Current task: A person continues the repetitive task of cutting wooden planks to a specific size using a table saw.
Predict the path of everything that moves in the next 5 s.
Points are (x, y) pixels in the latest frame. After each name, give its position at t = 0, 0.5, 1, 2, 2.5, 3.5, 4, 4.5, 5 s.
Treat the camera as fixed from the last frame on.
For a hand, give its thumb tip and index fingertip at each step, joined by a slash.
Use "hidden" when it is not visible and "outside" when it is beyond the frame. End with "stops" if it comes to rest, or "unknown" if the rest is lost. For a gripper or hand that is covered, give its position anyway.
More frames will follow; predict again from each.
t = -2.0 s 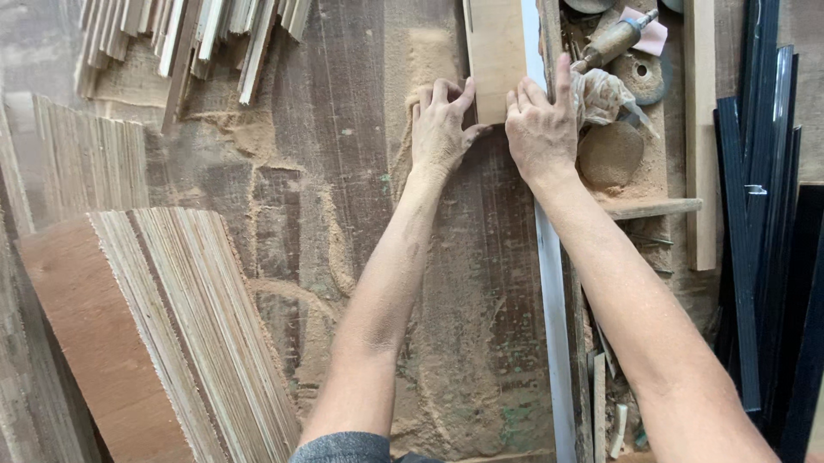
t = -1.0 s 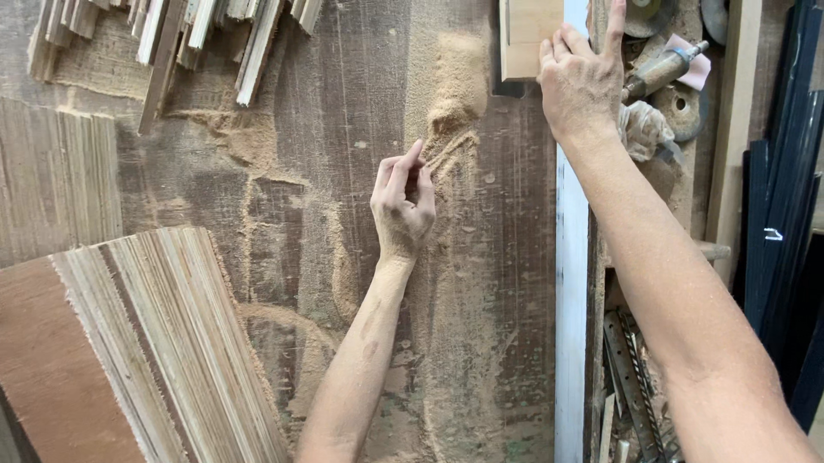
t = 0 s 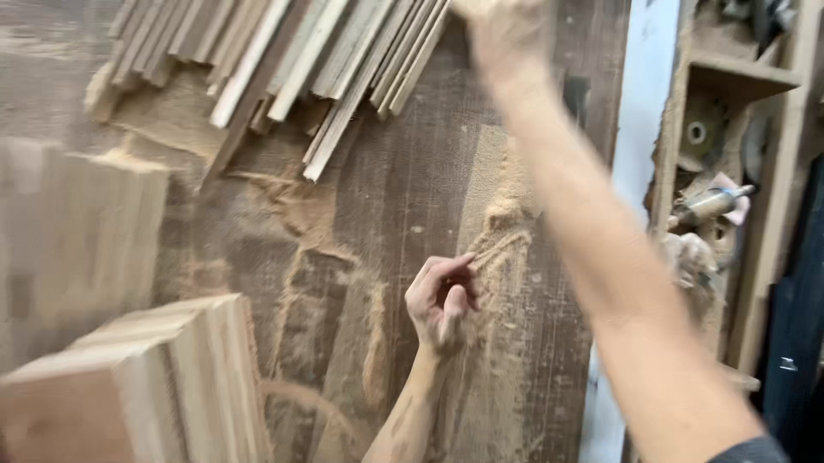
light tan plywood plank: (466, 6) (382, 274) outside outside outside outside stops
plywood plank with orange-brown and tan faces: (62, 422) (62, 422) (62, 422) (62, 422) (264, 460) (508, 401) (508, 403) (504, 384) (506, 362)
left hand: (461, 294)/(474, 266) (429, 394)/(365, 353) outside outside outside outside outside outside outside
right hand: (502, 33)/(505, 35) outside outside outside outside outside outside outside outside

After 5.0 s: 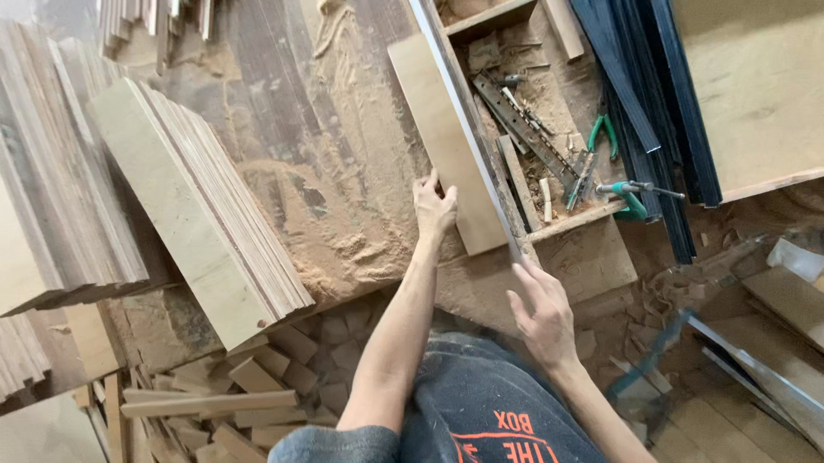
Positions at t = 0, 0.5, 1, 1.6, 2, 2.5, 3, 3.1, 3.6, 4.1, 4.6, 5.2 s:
plywood plank with orange-brown and tan faces: (447, 144) (426, 95) (409, 43) (400, 20) outside outside outside outside outside outside stops
left hand: (453, 195)/(435, 173) (435, 148)/(423, 125) (417, 101)/(404, 78) (406, 68)/(393, 48) (393, 32)/(380, 13) outside (401, 71)/(383, 33) (401, 68)/(386, 34) (394, 54)/(381, 20) (387, 24)/outside (354, 59)/(342, 41) (337, 58)/(332, 38)
right hand: (508, 296)/(512, 269) (476, 210)/(464, 183) (455, 148)/(447, 127) (441, 112)/(434, 93) (428, 89)/(422, 64) (417, 50)/(410, 31) (410, 47)/(404, 26) (411, 50)/(406, 26) (405, 28)/(402, 9) (400, 4)/outside outside outside

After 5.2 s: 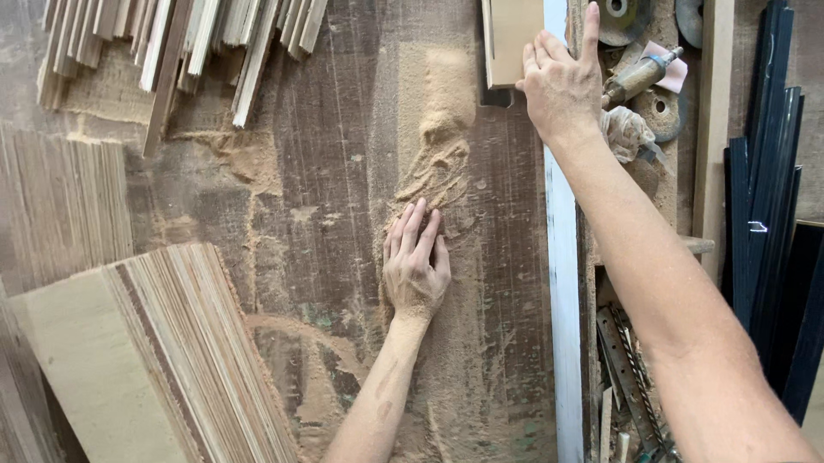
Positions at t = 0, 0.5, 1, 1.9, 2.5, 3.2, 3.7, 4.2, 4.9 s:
plywood plank with orange-brown and tan faces: (515, 40) outside (473, 75) (349, 379) outside outside stops
pale greenish-beige plywood plank: (93, 370) (93, 370) (93, 370) (93, 370) (93, 370) (347, 337) (528, 385) (492, 370) (500, 267)
left hand: (436, 240)/(439, 215) (429, 234)/(428, 212) (430, 237)/(426, 214) outside outside outside outside outside (512, 383)/(505, 357)
right hand: (518, 89)/(531, 50) outside unknown

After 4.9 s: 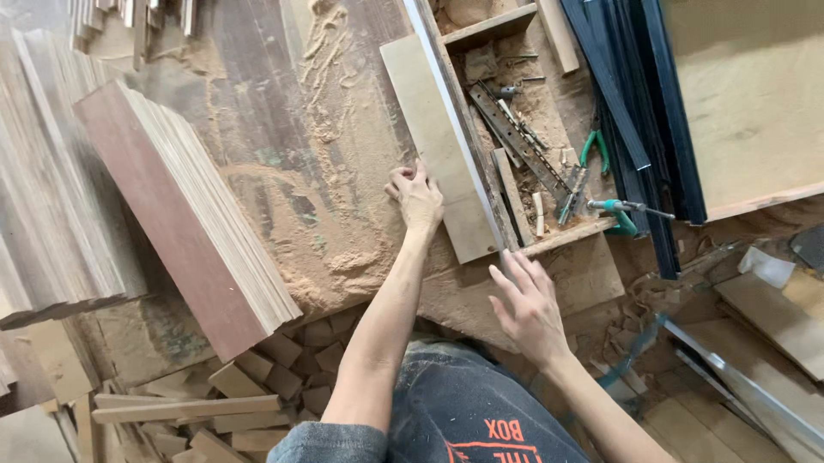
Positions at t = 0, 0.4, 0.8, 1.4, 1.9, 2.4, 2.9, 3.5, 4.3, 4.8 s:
pale greenish-beige plywood plank: (440, 148) (434, 139) (410, 77) (398, 36) (390, 9) outside outside outside outside outside
left hand: (435, 187)/(423, 167) (438, 178)/(423, 159) (416, 116)/(402, 99) (402, 78)/(388, 60) (390, 45)/(376, 27) (378, 10)/outside (403, 77)/(377, 27) (400, 81)/(376, 33) (389, 34)/outside (332, 69)/(318, 47)
right hand: (489, 301)/(487, 270) (488, 253)/(476, 233) (463, 183)/(452, 167) (447, 142)/(437, 124) (435, 109)/(425, 90) (420, 72)/(411, 55) (418, 67)/(410, 50) (410, 44)/(402, 31) outside (400, 7)/outside

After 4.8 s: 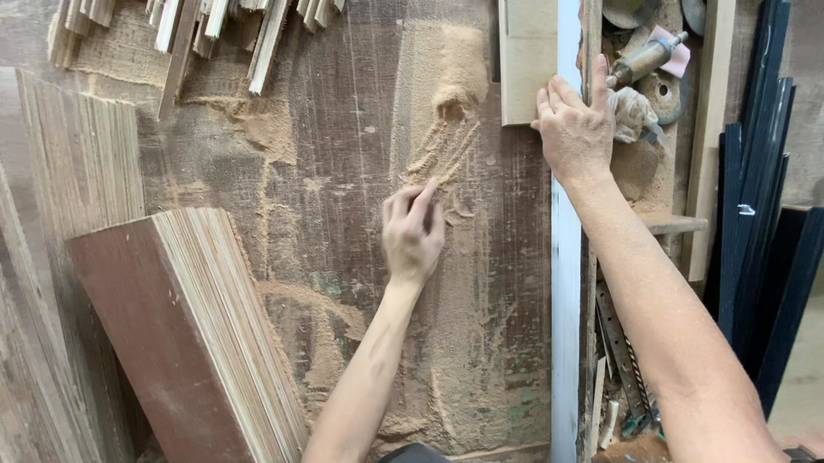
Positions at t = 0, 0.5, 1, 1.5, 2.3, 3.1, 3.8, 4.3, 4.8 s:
pale greenish-beige plywood plank: (528, 59) (534, 37) (529, 17) outside outside outside outside outside outside
plywood plank with maroon and cream faces: (152, 345) (152, 345) (152, 345) (152, 345) (152, 345) (152, 345) (152, 345) (333, 313) (463, 301)
left hand: (441, 210)/(436, 185) (413, 214)/(417, 198) (409, 213)/(415, 196) (419, 209)/(425, 196) (362, 248)/(376, 238) outside outside outside (507, 448)/(478, 400)
right hand: (535, 133)/(541, 96) (539, 99)/(546, 59) (534, 56)/(546, 18) outside (366, 114)/(369, 74) outside outside outside/(313, 439) outside

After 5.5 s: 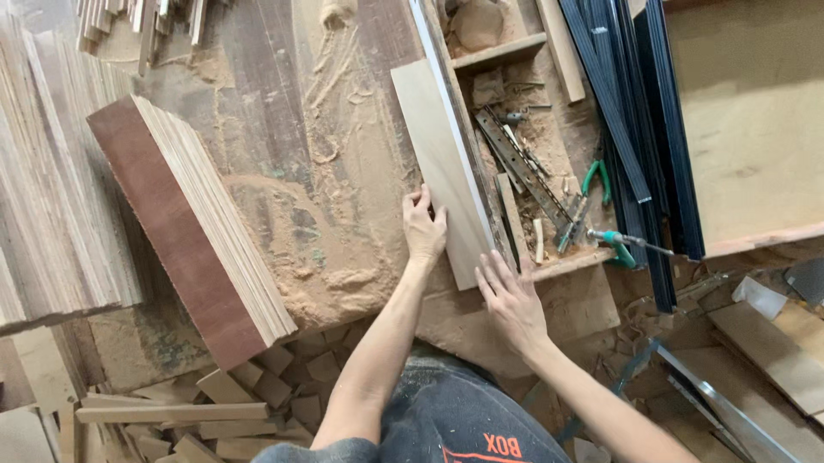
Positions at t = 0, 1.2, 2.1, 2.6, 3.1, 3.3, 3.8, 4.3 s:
plywood plank with maroon and cream faces: (442, 174) (412, 70) (403, 37) (392, 6) (395, 16) (395, 15) (394, 5) outside
left hand: (444, 215)/(425, 191) (413, 98)/(393, 76) (395, 33)/(375, 13) (405, 96)/(389, 61) (404, 113)/(394, 74) (401, 104)/(392, 65) (390, 58)/(377, 20) (384, 71)/(369, 48)
right hand: (491, 301)/(478, 277) (451, 163)/(444, 145) (428, 102)/(427, 84) (427, 90)/(422, 74) (423, 77)/(417, 64) (420, 67)/(415, 55) (410, 27)/(405, 15) (407, 9)/outside

